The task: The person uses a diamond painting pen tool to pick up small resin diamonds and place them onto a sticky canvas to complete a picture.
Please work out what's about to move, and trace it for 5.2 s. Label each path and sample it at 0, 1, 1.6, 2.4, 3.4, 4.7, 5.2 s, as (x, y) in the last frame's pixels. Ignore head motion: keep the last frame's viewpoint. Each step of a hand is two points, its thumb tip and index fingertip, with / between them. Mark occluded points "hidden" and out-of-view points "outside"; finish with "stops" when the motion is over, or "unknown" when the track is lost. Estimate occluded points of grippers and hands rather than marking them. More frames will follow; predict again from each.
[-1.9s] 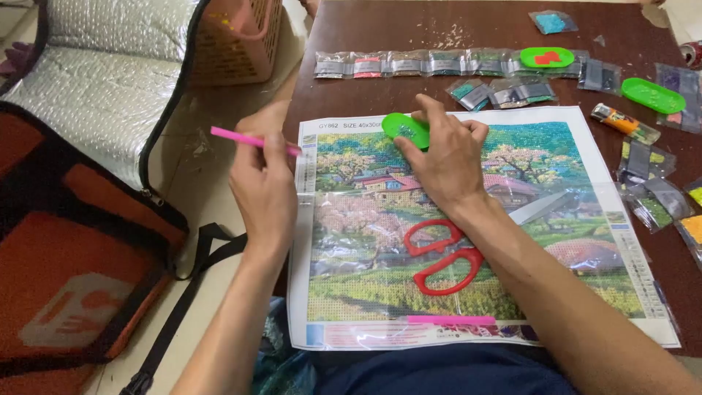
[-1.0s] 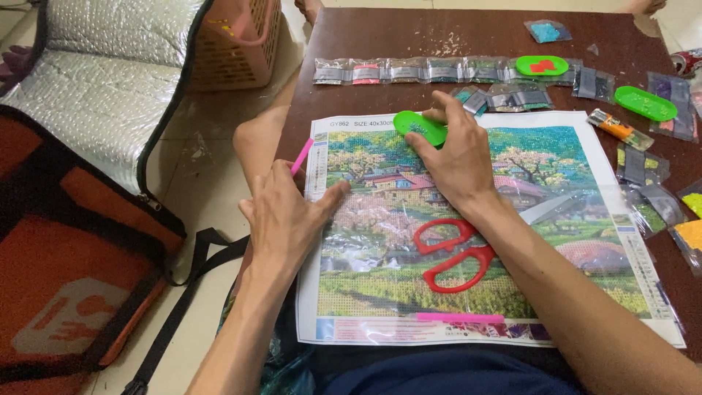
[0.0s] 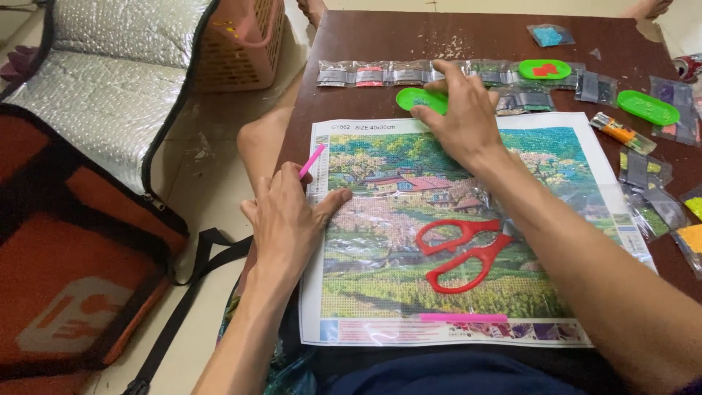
red-handled scissors: (496, 235) (482, 241) (485, 241) (489, 256) (453, 32) (437, 71) (437, 71)
right hand: (415, 110)/(435, 59) (461, 265)/(458, 229) (471, 193)/(484, 188) (481, 284)/(466, 224) (447, 42)/(445, 48) (551, 74)/(549, 49) (526, 101)/(554, 85)

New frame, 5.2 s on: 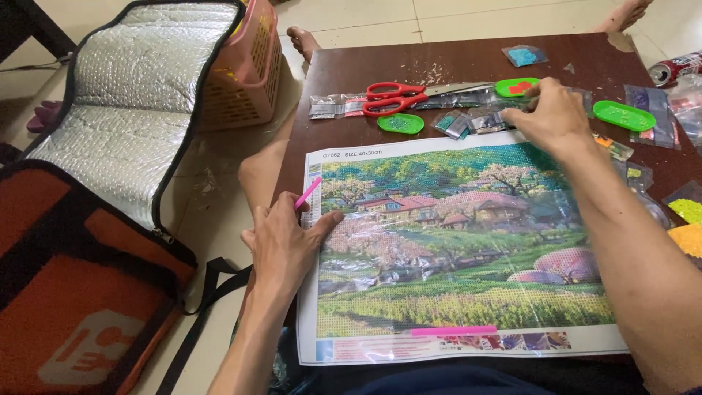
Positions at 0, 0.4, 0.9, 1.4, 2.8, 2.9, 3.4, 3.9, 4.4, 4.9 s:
clear packet of dark diamonds: (511, 114) (511, 112) (518, 106) (571, 95) (606, 147) stops
clear packet of teal diamonds: (453, 125) (453, 125) (453, 125) (453, 125) (453, 125) (453, 125) (450, 120) (467, 111) (657, 139) (657, 179)
right hand: (507, 115)/(532, 98) (504, 122)/(524, 97) (531, 108)/(533, 97) (599, 90)/(599, 86) (489, 125)/(492, 126) (478, 120)/(481, 105) (450, 133)/(459, 95) (481, 107)/(481, 93) (688, 141)/(690, 126) (658, 193)/(669, 190)

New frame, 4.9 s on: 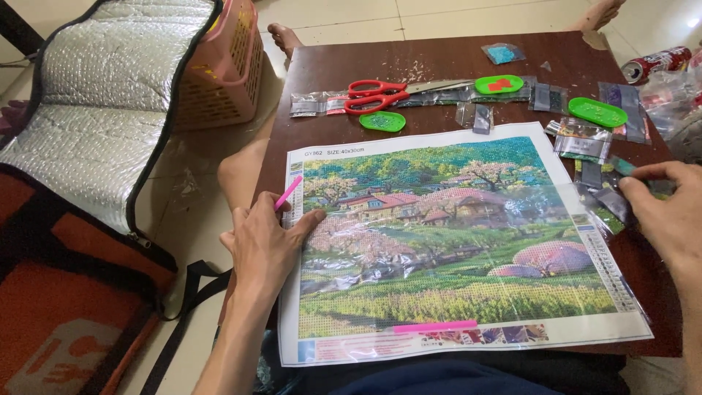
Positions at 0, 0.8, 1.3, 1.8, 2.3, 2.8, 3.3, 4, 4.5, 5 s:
pink diamond painting pen: (285, 195) (289, 196) (290, 195) (290, 194) (290, 196) (286, 197) (275, 203) (286, 186) (285, 192) (280, 179)
green tray with blue diamonds: (382, 121) (383, 121) (387, 121) (387, 128) (380, 134) (370, 142) stops
left hand: (325, 215)/(287, 215) (323, 211)/(290, 212) (322, 211)/(291, 210) (317, 203)/(289, 213) (318, 205)/(292, 215) (306, 195)/(285, 209) (302, 194)/(283, 229) (297, 194)/(300, 200) (297, 195)/(289, 206) (298, 200)/(277, 195)
right hand: (632, 185)/(642, 182) (397, 131)/(401, 102) (396, 129)/(396, 107) (395, 136)/(395, 112) (389, 143)/(386, 113) (358, 268)/(370, 225) (371, 194)/(377, 188) (369, 210)/(369, 187) (367, 206)/(388, 164) (375, 210)/(396, 164)

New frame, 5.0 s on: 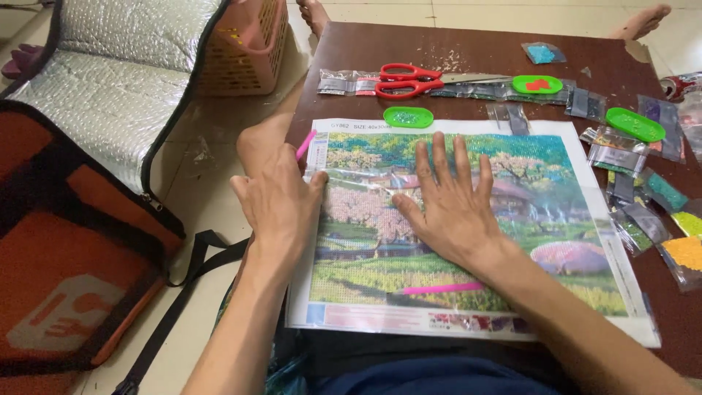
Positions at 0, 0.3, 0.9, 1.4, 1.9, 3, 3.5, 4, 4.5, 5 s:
pink diamond painting pen: (303, 149) (323, 153) (374, 179) (371, 175) (340, 147) (353, 127) stops
green tray with blue diamonds: (408, 116) (408, 116) (405, 121) (403, 123) (395, 134) (397, 143) stops
left hand: (319, 174)/(298, 166) (322, 181)/(315, 177) (378, 189)/(363, 191) (380, 185)/(363, 193) (351, 144)/(352, 172) (364, 118)/(365, 133) stops
right hand: (397, 192)/(422, 148) (397, 205)/(427, 164) (398, 140)/(416, 97) (404, 135)/(402, 102) (398, 146)/(402, 109) (396, 157)/(404, 114) stops

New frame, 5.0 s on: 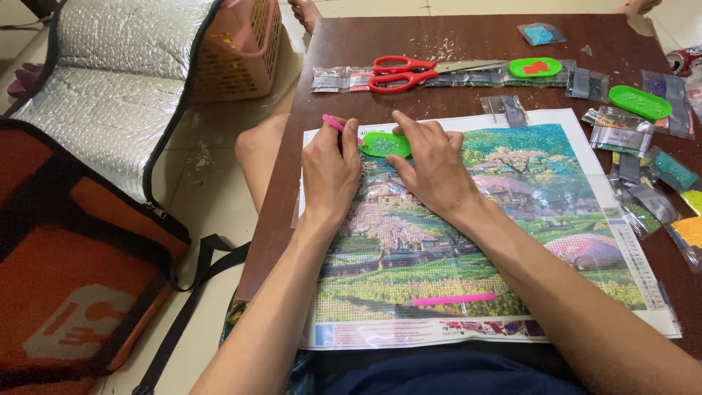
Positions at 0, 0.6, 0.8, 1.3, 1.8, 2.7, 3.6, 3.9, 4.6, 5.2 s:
green tray with blue diamonds: (385, 145) (400, 133) (402, 132) (402, 133) (402, 133) (403, 135) (399, 137) (392, 141) (390, 140) (388, 145)
right hand: (390, 156)/(393, 113) (403, 143)/(415, 100) (403, 144)/(419, 102) (405, 144)/(419, 103) (404, 144)/(420, 103) (404, 145)/(420, 103) (401, 148)/(413, 104) (396, 151)/(405, 105) (391, 152)/(401, 107) (391, 156)/(397, 110)

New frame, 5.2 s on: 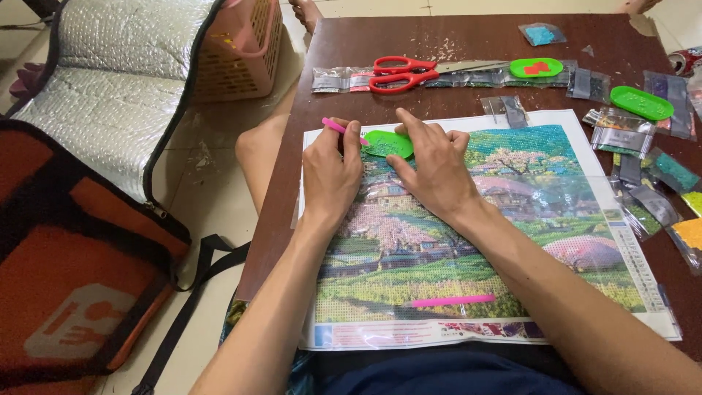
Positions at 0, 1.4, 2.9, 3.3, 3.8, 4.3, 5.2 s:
green tray with blue diamonds: (388, 145) (387, 145) (403, 132) stops
right hand: (391, 156)/(398, 110) (391, 157)/(397, 110) (405, 142)/(421, 98) stops

